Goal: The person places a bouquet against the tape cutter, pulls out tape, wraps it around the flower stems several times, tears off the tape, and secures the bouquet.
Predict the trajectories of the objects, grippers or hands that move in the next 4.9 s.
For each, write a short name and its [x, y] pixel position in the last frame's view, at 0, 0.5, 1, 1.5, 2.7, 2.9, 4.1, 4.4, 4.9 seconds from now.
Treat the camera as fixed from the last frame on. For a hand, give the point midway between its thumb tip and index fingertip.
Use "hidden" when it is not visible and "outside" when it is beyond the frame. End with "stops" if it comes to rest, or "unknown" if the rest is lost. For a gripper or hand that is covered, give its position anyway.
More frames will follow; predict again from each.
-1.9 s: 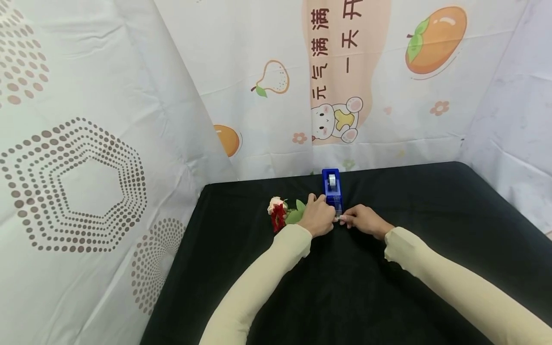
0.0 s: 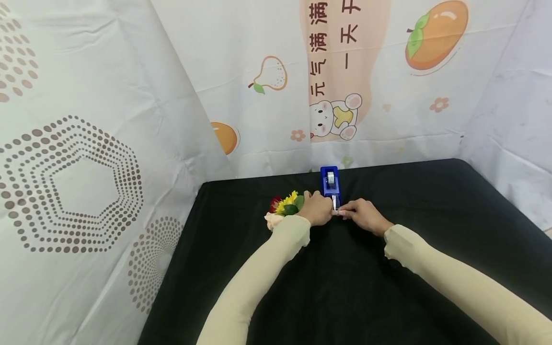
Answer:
right hand: [346, 213] [342, 213] [342, 212] [341, 211] [343, 207] [341, 206] [342, 204] stops

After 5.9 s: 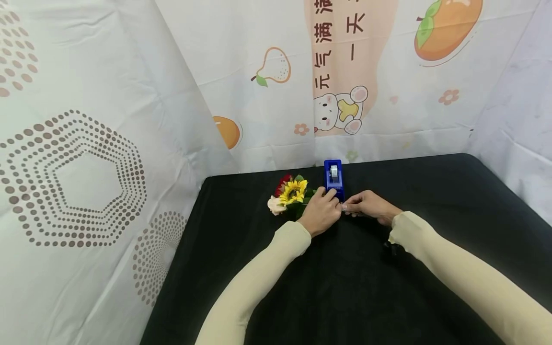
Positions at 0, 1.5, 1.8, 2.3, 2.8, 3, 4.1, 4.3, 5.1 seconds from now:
bouquet of artificial flowers: [303, 197] [309, 194] [315, 189] [330, 175] [342, 167] [349, 164] [371, 167] [377, 168] [398, 170]
left hand: [344, 207] [346, 212] [347, 212] [342, 215] [334, 200] [338, 194] [338, 190] stops
right hand: [348, 209] [348, 218] [349, 222] [354, 207] [362, 197] [369, 196] [390, 200] [396, 201] [416, 204]

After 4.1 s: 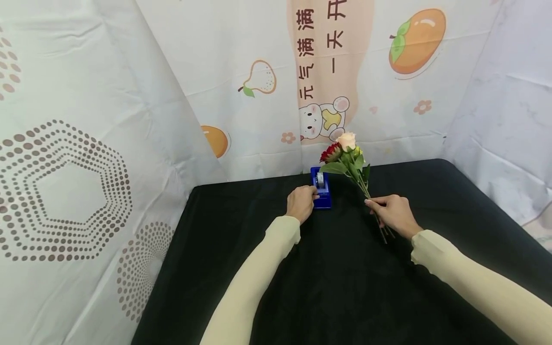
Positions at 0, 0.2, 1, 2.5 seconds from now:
bouquet of artificial flowers: [354, 172] [360, 173] [379, 175] [406, 186]
right hand: [373, 204] [378, 204] [397, 206] [419, 217]

